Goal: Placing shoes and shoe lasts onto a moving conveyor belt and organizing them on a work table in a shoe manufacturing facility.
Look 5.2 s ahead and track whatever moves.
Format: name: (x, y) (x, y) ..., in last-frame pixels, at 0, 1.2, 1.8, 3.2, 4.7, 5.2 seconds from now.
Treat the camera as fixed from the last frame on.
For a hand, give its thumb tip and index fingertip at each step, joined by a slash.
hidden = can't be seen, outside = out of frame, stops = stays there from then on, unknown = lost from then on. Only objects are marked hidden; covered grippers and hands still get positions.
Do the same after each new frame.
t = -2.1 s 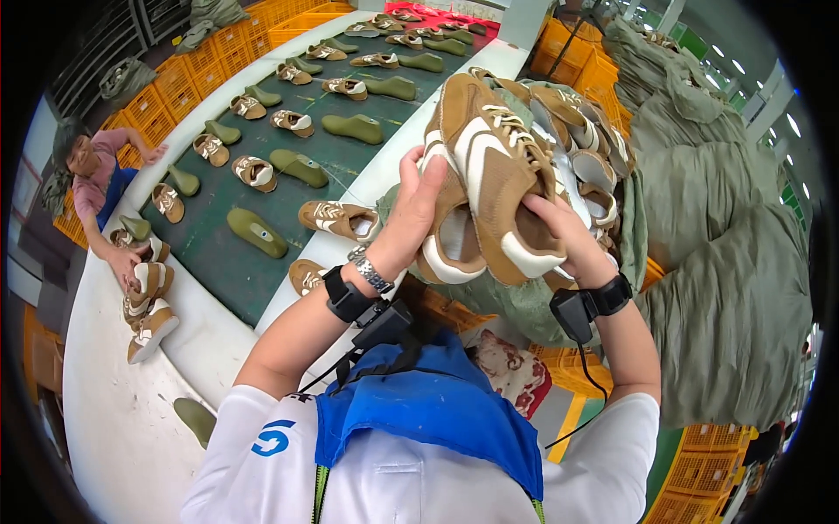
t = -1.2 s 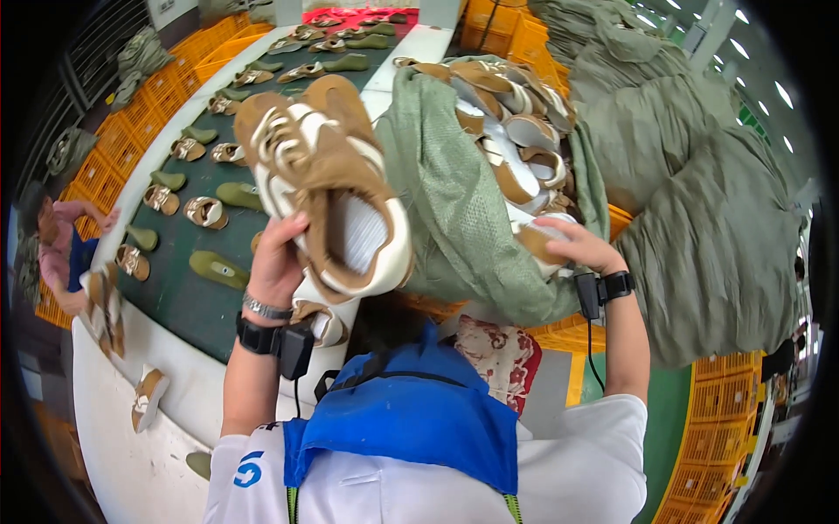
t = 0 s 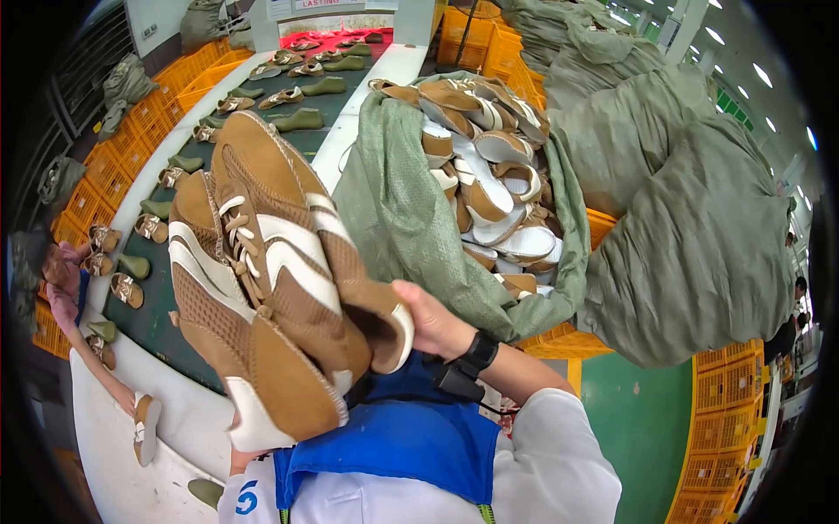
bunch of tan and white shoes: (275, 282) (263, 177) (319, 208) (171, 331) (137, 461) (134, 429)
bunch of tan and white shoes: hidden hidden hidden (452, 87) hidden (131, 286)
left hand: (216, 380)/(231, 351) (259, 233)/(233, 215) (287, 217)/(288, 218) (146, 358)/(151, 349) (123, 478)/(136, 482) (119, 434)/(131, 460)
right hand: (381, 279)/(343, 296) (282, 225)/(274, 174) (312, 294)/(297, 284) (432, 105)/(426, 89) unknown

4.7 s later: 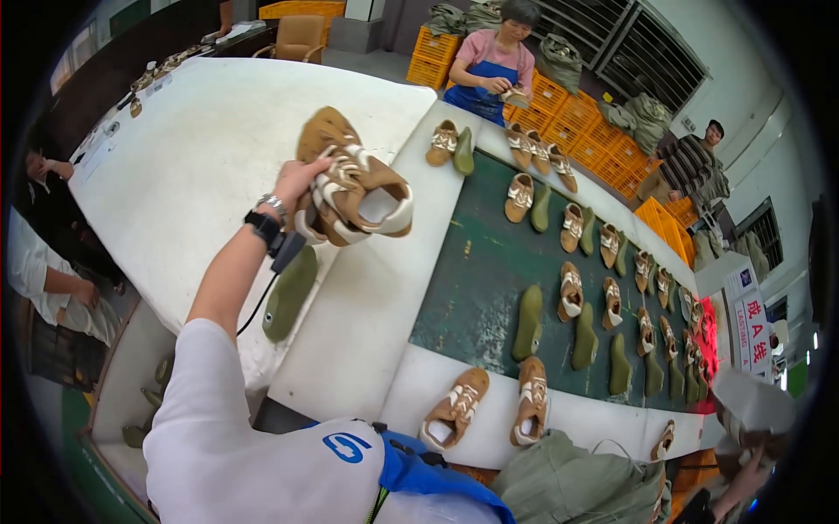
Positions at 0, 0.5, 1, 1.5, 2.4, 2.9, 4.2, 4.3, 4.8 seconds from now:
bunch of tan and white shoes: (347, 183) (373, 168) (366, 160) stops
bunch of tan and white shoes: hidden (564, 279) (450, 214) (333, 200) (363, 188) (352, 179) (365, 184) stops
tan and white laced shoe: (454, 410) (454, 410) (454, 410) (454, 410) (454, 410) (454, 410) (493, 343) (518, 310) (543, 284)
green plastic shoe last: (290, 293) (290, 293) (290, 293) (290, 293) (290, 293) (290, 293) (366, 323) stops
left hand: (329, 161)/(323, 174) (371, 150)/(341, 154) (372, 186)/(359, 159) (306, 220)/(306, 217) (320, 193)/(319, 193) (310, 213)/(303, 207) (355, 337)/(356, 312) (353, 339)/(354, 315) (348, 341)/(350, 315)

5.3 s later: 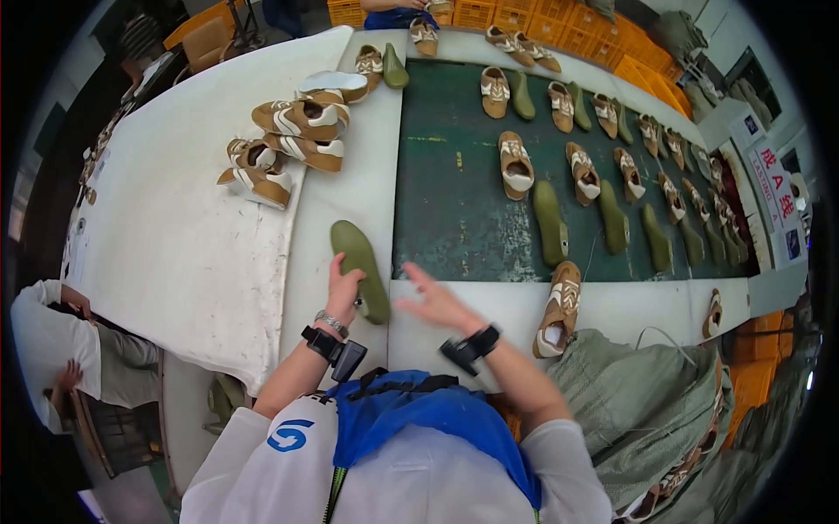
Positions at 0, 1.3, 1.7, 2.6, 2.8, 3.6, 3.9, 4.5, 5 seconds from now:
tan and white laced shoe: (558, 309) (559, 315) (490, 358) (472, 361) (494, 371) (431, 281) (436, 247) (444, 160) (444, 160)
green plastic shoe last: (359, 271) (473, 224) (473, 224) (473, 224) (473, 224) (473, 224) (473, 224) (481, 213) (469, 220)
left hand: (363, 275)/(348, 254) (414, 320)/(422, 310) (504, 322)/(522, 343) (475, 375)/(502, 358) (506, 358)/(523, 348) (410, 300)/(406, 284) (419, 280)/(411, 260) (366, 313)/(362, 303) (366, 333)/(364, 321)
right hand: (403, 301)/(411, 263) (521, 348)/(528, 346) (438, 423)/(453, 418) (469, 429)/(489, 411) (504, 414)/(522, 398) (434, 342)/(441, 318) (432, 310)/(434, 290) (490, 231)/(498, 210) (474, 251)/(484, 241)

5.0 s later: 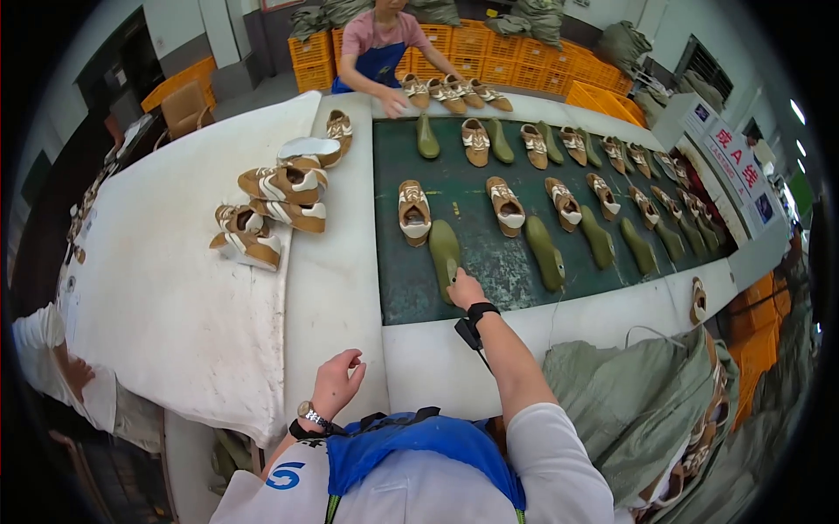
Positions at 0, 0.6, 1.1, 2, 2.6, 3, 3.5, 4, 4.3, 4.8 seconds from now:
green plastic shoe last: (444, 259) (478, 268) stops
open green woven sack of shoes: (636, 413) (637, 444) (641, 436) (628, 437) (617, 432) stops
bunch of tan and white shoes: hidden hidden hidden (714, 378) (633, 381) (680, 389) (610, 371) (624, 399) (645, 411) (606, 382)
left hand: (362, 366)/(359, 355) (443, 383)/(450, 372) (598, 455)/(617, 445) (685, 428)/(701, 392) (640, 355)/(642, 347) (658, 358)/(663, 361) (608, 344)/(612, 343) (625, 386)/(627, 370) (622, 405)/(627, 378) (596, 373)/(600, 358)
right hand: (453, 287)/(461, 277) (647, 478)/(658, 478) (566, 478)/(577, 463) (704, 427)/(721, 416) (694, 396)/(701, 389) (672, 436)/(684, 425) (668, 481)/(668, 482) (682, 493)/(690, 493) (600, 466)/(608, 461) (687, 412)/(681, 407)

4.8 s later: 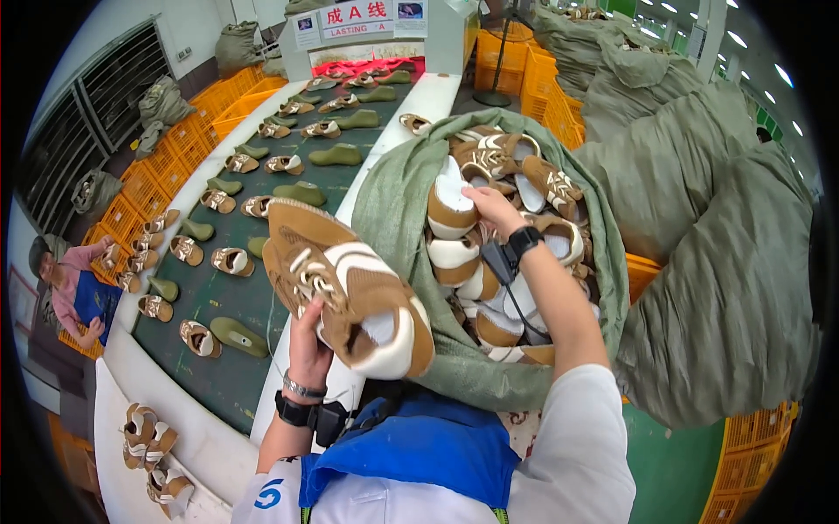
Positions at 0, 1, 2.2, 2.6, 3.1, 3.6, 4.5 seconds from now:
bunch of tan and white shoes: (343, 288) (306, 329) hidden hidden (196, 495) (187, 497) (134, 436)
right hand: (462, 192)/(460, 195) (389, 300)/(376, 264) (573, 254)/(573, 243) (470, 256)/(475, 242) (368, 249)/(359, 225) (246, 349)/(233, 341) (248, 364)/(236, 358)

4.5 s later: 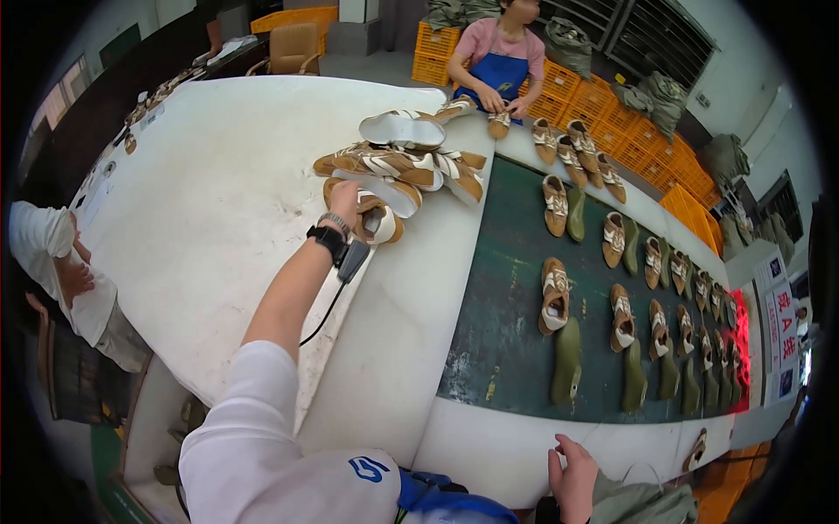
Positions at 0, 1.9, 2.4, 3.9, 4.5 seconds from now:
tan and white laced shoe: hidden outside outside (472, 415) (479, 418)

